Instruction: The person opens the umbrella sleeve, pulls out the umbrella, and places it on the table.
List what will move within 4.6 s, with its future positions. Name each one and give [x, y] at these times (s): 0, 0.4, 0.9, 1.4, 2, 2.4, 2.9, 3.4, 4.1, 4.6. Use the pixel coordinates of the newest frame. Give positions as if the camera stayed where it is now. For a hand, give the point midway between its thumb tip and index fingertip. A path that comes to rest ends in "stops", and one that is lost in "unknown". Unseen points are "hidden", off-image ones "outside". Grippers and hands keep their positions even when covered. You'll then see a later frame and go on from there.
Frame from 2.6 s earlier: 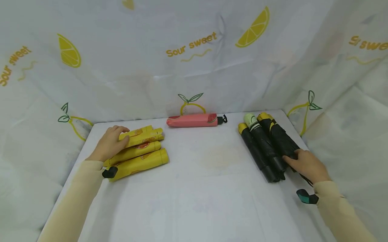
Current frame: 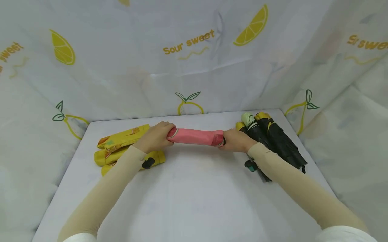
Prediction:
pink watermelon-print umbrella sleeve: [194, 137] [194, 146] [196, 156] [199, 161] [199, 160] [196, 160] [192, 158] [186, 158] [182, 157] [180, 156]
black folding umbrella with pink tip: [224, 141] [226, 147] [229, 157] [236, 161] [239, 160] [236, 159] stops
left hand: [178, 137] [176, 148] [174, 163] [176, 166] [175, 160] [169, 158] [166, 157] [163, 157] [160, 156] [154, 156]
right hand: [224, 146] [228, 152] [229, 159] [237, 164] [239, 164] [242, 163] [247, 162] [249, 162] [253, 162] [254, 163]

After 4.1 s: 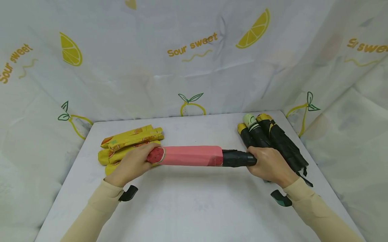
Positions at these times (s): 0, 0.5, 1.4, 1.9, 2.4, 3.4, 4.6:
pink watermelon-print umbrella sleeve: [185, 156] [183, 155] [175, 154] [171, 154] [166, 152] [151, 151] [139, 145]
black folding umbrella with pink tip: [238, 159] [238, 159] [237, 157] [235, 157] [235, 156] [239, 146] [237, 157]
left hand: [163, 155] [157, 156] [148, 156] [145, 155] [139, 156] [128, 161] [111, 130]
right hand: [254, 162] [256, 163] [260, 162] [262, 163] [266, 164] [261, 167] [254, 150]

